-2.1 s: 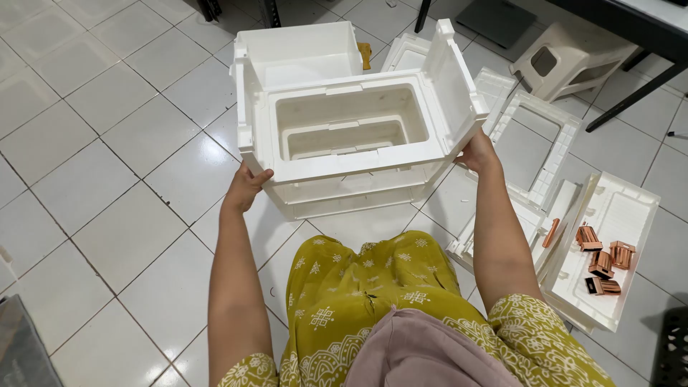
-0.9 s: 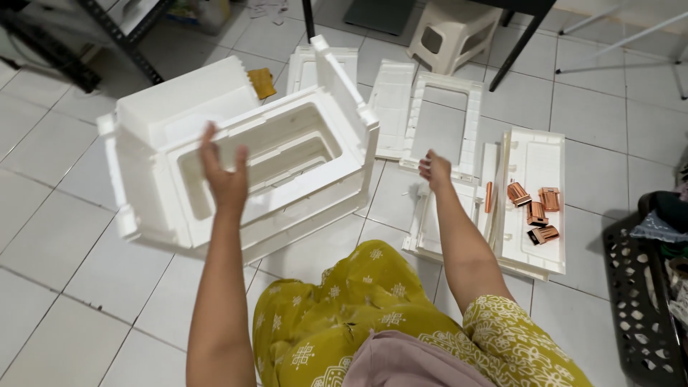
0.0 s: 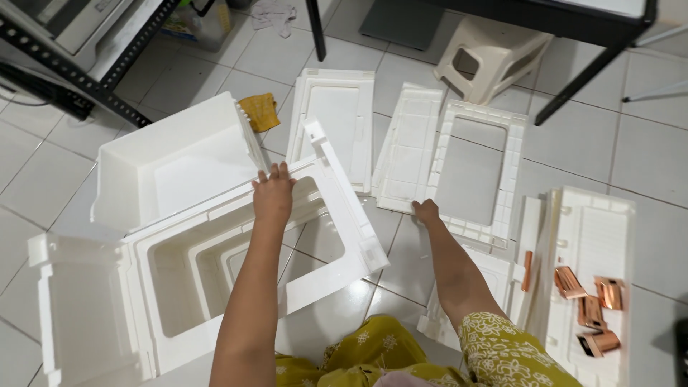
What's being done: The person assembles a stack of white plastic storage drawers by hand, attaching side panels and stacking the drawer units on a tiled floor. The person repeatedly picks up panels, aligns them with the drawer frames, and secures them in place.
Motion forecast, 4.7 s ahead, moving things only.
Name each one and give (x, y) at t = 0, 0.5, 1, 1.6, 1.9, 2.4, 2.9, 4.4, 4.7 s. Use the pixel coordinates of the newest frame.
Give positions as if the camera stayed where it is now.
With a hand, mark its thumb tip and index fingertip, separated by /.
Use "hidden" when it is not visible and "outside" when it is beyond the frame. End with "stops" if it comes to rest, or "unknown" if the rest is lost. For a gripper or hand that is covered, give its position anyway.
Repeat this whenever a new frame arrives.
white plastic drawer cabinet body: (226, 263) (227, 263) (239, 269) (207, 339) stops
long white plastic panel: (410, 147) (411, 146) (453, 81) (295, 124) (88, 203) (181, 162) (222, 177) (229, 172) (234, 175)
left hand: (295, 181)/(281, 163) (298, 179)/(284, 162) (299, 183)/(290, 159) (3, 197)/outside outside (24, 216)/(16, 203) (94, 214)/(90, 200) (101, 213)/(125, 185) (99, 220)/(118, 193)
right hand: (410, 199)/(421, 206) (424, 198)/(430, 199) (465, 175)/(461, 170) (420, 99)/(399, 91) (297, 103)/(279, 99) (316, 94)/(316, 76) (326, 112)/(334, 103) (298, 120)/(313, 105) (299, 133)/(314, 119)

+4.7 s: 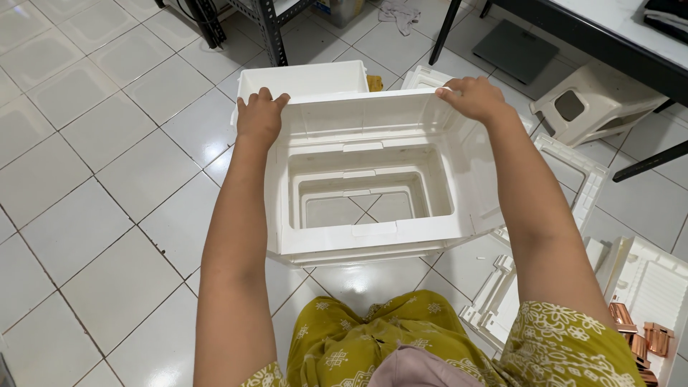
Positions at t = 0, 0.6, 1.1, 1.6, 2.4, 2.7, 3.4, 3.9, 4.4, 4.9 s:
white rectangular open plastic frame: (561, 185) (561, 185) (561, 185) (561, 185) (561, 185) (573, 174) (571, 176) (592, 157) (685, 109) outside
left hand: (268, 112)/(285, 98) (304, 123)/(297, 99) (366, 105)/(357, 75) (431, 94)/(427, 67) (416, 138)/(416, 125) (389, 146)/(389, 136) (384, 152)/(387, 147) (388, 150)/(392, 145) (388, 152)/(395, 145) (388, 159)/(397, 150)
right hand: (439, 92)/(447, 89) (442, 91)/(450, 85) (548, 98)/(519, 105) (523, 206)/(526, 214) (488, 233)/(504, 223) (486, 236)/(504, 217) (498, 237)/(508, 223) (519, 223)/(529, 201) (645, 191)/(663, 173) outside

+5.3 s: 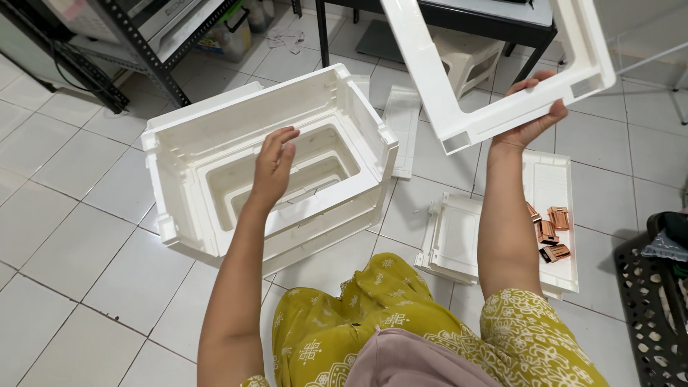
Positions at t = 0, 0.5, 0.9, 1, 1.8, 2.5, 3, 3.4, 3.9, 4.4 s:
white rectangular open plastic frame: (495, 43) (435, 42) (350, 57) (333, 63) (255, 108) (271, 114) stops
left hand: (292, 145)/(298, 134) (288, 149)/(294, 136) (136, 101)/(121, 94) (106, 98)/(103, 89) (114, 164)/(121, 162) (142, 165)/(160, 168) (141, 172)/(158, 174) (139, 176)/(155, 177) (141, 173)/(159, 173) (145, 174)/(167, 177)
right hand: (558, 100)/(555, 78) (522, 95)/(514, 69) (486, 91)/(462, 75) (474, 89)/(448, 77) (382, 48)/(371, 70) (381, 76)/(378, 75) (380, 79)/(377, 76) (382, 82)/(379, 81) (383, 89)/(382, 87) (382, 87)/(381, 87)

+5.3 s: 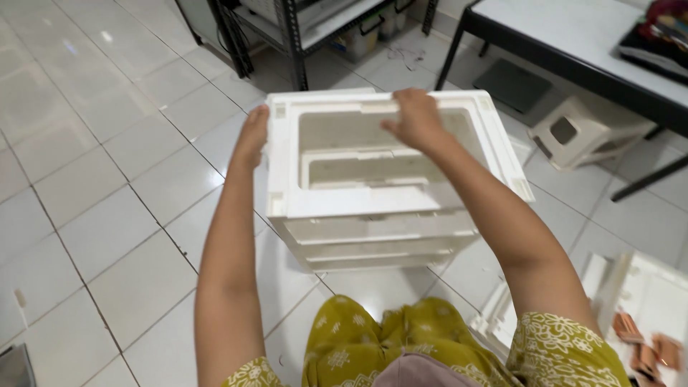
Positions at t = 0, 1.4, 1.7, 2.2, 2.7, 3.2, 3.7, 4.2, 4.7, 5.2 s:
white rectangular open plastic frame: (389, 151) (371, 139) (371, 137) (378, 136) (397, 136) (389, 156) (389, 152) (399, 129) (372, 147) (366, 145)
left hand: (264, 105)/(269, 105) (286, 130)/(289, 114) (285, 131)/(288, 114) (292, 120)/(296, 114) (284, 113)/(289, 117) (418, 105)/(409, 100) (430, 105)/(420, 114) (313, 80)/(303, 75) (276, 110)/(284, 124) (280, 112)/(286, 119)
right hand: (383, 126)/(396, 98) (310, 130)/(290, 109) (312, 133)/(294, 113) (312, 134)/(298, 102) (392, 116)/(400, 72) (469, 110)/(464, 122) (465, 106)/(457, 112) (409, 98)/(420, 90) (293, 118)/(294, 110) (291, 115)/(291, 114)

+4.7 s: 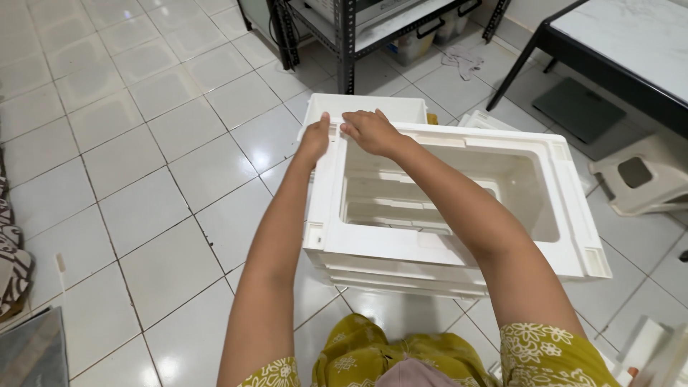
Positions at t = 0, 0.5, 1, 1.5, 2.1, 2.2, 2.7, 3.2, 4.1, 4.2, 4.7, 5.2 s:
white plastic drawer cabinet body: (419, 242) (419, 242) (419, 242) (419, 242) (419, 242) (419, 242) (419, 242) (419, 242) (402, 234) (383, 234) (381, 246) (379, 242)
long white plastic panel: (443, 161) (443, 161) (443, 161) (443, 161) (443, 161) (443, 161) (443, 161) (443, 161) (429, 149) (417, 145) (423, 153) (409, 172)
white rectangular open plastic frame: (446, 193) (439, 191) (436, 182) (431, 178) (446, 177) (446, 177) (446, 177) (446, 177) (433, 175) (413, 170) (409, 179) (388, 190)
left hand: (325, 113)/(330, 127) (329, 116)/(333, 123) (330, 119)/(340, 125) (329, 118)/(339, 122) (334, 117)/(343, 122) (333, 118)/(338, 121) (342, 156)/(329, 134) (304, 122)/(290, 98) (303, 143)/(291, 119) (270, 125)/(262, 112) (356, 192)/(301, 190) (323, 190)/(287, 175)
right hand: (343, 126)/(344, 117) (341, 122)/(340, 120) (353, 137)/(339, 112) (355, 131)/(342, 110) (375, 148)/(362, 104) (389, 148)/(386, 103) (569, 136)/(608, 102) (521, 161)/(537, 138) (523, 205)/(544, 203) (523, 213)/(532, 218) (537, 160)/(521, 161) (497, 195)/(485, 193)

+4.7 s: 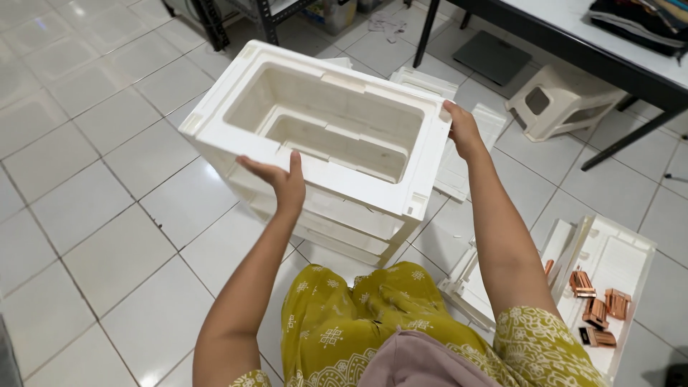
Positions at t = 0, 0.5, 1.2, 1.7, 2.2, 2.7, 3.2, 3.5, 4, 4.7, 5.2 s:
white plastic drawer cabinet body: (323, 199) (317, 194) (266, 211) (235, 202) (232, 201) (230, 192) (229, 187) (222, 191) stops
long white plastic panel: (342, 105) (328, 124) (291, 149) (272, 171) (240, 179) (230, 193) (235, 185) (213, 200) stops
white rectangular open plastic frame: (323, 124) (299, 131) (239, 146) (203, 145) (183, 149) (195, 141) (202, 133) (195, 142) stops
left hand: (295, 155)/(242, 160) (259, 153)/(226, 147) (232, 208)/(184, 189) (177, 217)/(106, 205) (113, 232)/(63, 210) (97, 214)/(64, 178) (176, 170)/(146, 147) (293, 157)/(274, 127) (291, 160)/(274, 136) (280, 161)/(269, 141) (89, 201)/(69, 200)
right hand: (446, 104)/(437, 109) (414, 137)/(407, 139) (321, 188)/(334, 167) (275, 194)/(273, 196) (331, 95)/(329, 106) (325, 106)/(327, 116) (328, 104)/(326, 116) (318, 88)/(332, 76) (277, 107)/(289, 75) (318, 80)/(322, 79) (267, 182)/(266, 147)

